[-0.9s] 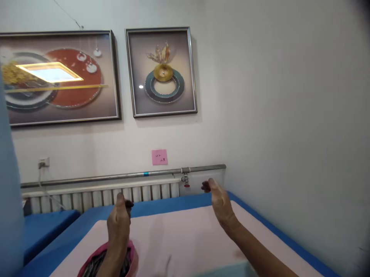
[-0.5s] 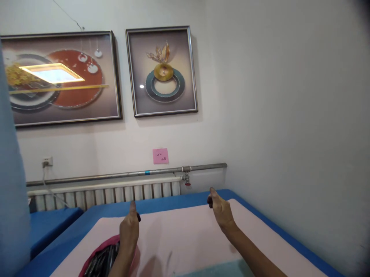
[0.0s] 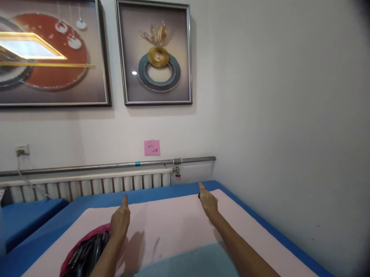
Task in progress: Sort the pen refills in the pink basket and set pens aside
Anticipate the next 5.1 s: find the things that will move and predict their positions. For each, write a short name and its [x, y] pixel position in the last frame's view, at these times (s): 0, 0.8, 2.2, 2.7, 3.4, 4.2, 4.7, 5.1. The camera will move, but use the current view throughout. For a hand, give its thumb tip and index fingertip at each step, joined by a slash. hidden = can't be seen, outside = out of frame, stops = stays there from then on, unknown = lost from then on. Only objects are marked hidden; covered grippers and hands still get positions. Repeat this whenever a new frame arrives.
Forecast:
pink basket of pen parts: [90, 254] [90, 254] [137, 235] stops
clear pen barrel: hidden hidden hidden hidden hidden [142, 218] [137, 225] [137, 228]
right hand: [201, 184]/[195, 193] [196, 185]/[195, 199] [157, 220]/[156, 222] [164, 217]/[162, 219] [148, 230]/[149, 226] [148, 222]/[145, 223] [144, 230]/[141, 232] [144, 231]/[142, 233]

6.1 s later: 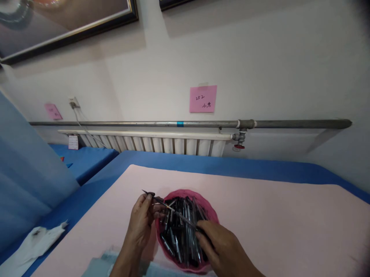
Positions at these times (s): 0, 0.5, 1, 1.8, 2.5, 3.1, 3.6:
clear pen barrel: [187, 221] [187, 222] [187, 221] [188, 217] [171, 208] [169, 208] [172, 211]
left hand: [156, 194]/[154, 197] [156, 194]/[154, 197] [155, 194]/[154, 198] [191, 219]/[193, 221] [170, 201]/[170, 195] [171, 203]/[171, 198] [175, 208]/[177, 203]
right hand: [199, 232]/[195, 233] [200, 233]/[195, 234] [200, 233]/[195, 234] [197, 231]/[194, 232] [195, 210]/[187, 208] [199, 205]/[194, 203] [205, 218]/[195, 215]

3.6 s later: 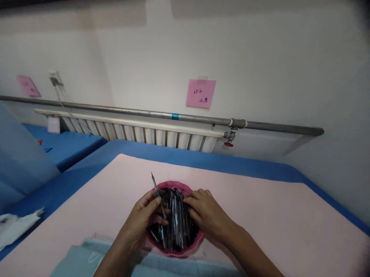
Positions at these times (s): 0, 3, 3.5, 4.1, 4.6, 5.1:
clear pen barrel: [160, 200] [183, 209] [183, 208] [179, 209] [170, 200] [171, 200]
left hand: [163, 197]/[165, 193] [182, 220]/[190, 220] [183, 220]/[190, 220] [181, 216]/[188, 215] [171, 206]/[174, 206] [173, 207]/[173, 210]
right hand: [191, 207]/[182, 204] [189, 188]/[186, 186] [190, 186]/[189, 194] [183, 194]/[182, 198] [199, 207]/[196, 214] [197, 224]/[196, 230]

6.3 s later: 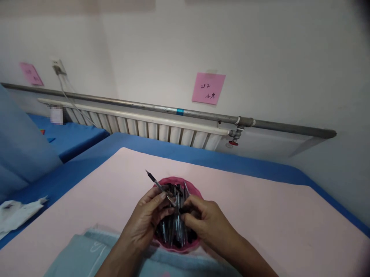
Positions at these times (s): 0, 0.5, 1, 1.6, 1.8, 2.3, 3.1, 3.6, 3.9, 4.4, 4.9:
clear pen barrel: [164, 192] [164, 192] [162, 193] [162, 193] [162, 193] [161, 190] [150, 194] [140, 191] stops
left hand: [169, 193]/[168, 189] [171, 194]/[171, 190] [171, 194]/[171, 190] [170, 194]/[170, 194] [170, 194]/[171, 194] [170, 194]/[171, 194] [156, 183]/[156, 189] [145, 180]/[146, 180] stops
right hand: [186, 217]/[182, 214] [184, 210]/[182, 210] [181, 207]/[179, 203] [181, 209]/[179, 214] [180, 212]/[180, 215] [179, 209]/[181, 214] [208, 192]/[204, 195] [206, 208]/[199, 213] [185, 213]/[177, 216] [175, 219]/[165, 215] [189, 190]/[182, 189]

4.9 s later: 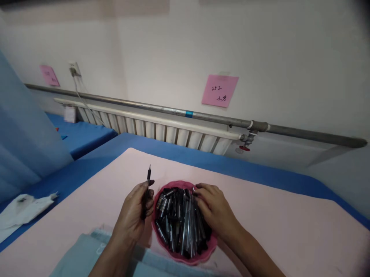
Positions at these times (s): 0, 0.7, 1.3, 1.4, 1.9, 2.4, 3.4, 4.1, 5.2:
clear pen barrel: [146, 193] [148, 195] [156, 196] [163, 198] [177, 201] [181, 209] [194, 216] [186, 224] [189, 221]
left hand: [151, 181]/[153, 183] [153, 181]/[155, 185] [161, 185]/[160, 194] [167, 190]/[166, 199] [181, 202]/[180, 198] [184, 209]/[182, 204] [196, 219]/[189, 222] [194, 218]/[194, 218] [196, 220]/[194, 224]
right hand: [198, 196]/[191, 194] [187, 189]/[180, 190] [187, 180]/[185, 180] [193, 181]/[195, 181] [205, 212]/[206, 210] [209, 199]/[210, 197] [207, 199]/[208, 195] [201, 200]/[198, 197] [200, 201]/[197, 202]

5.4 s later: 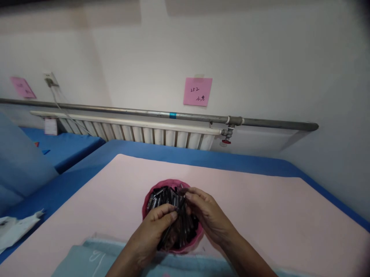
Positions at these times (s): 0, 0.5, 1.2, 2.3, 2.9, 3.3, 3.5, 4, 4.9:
clear pen barrel: [175, 212] [176, 212] [171, 200] [190, 189] [165, 210] [167, 211] [171, 209] [228, 181] [232, 184]
clear pen cap with black clip: hidden hidden hidden hidden [148, 189] [152, 189] [159, 192] [225, 172] [227, 174]
left hand: [180, 210]/[180, 216] [181, 211]/[181, 216] [172, 202]/[173, 198] [165, 204]/[164, 208] [152, 189]/[150, 187] [158, 193]/[156, 193] [164, 199]/[163, 198] [163, 197]/[163, 194] [152, 193]/[154, 197]
right hand: [184, 194]/[183, 195] [185, 193]/[184, 195] [179, 199]/[178, 200] [185, 195]/[183, 193] [170, 221]/[165, 225] [173, 220]/[170, 223] [171, 219]/[168, 222] [231, 186]/[229, 191] [189, 214]/[185, 215]

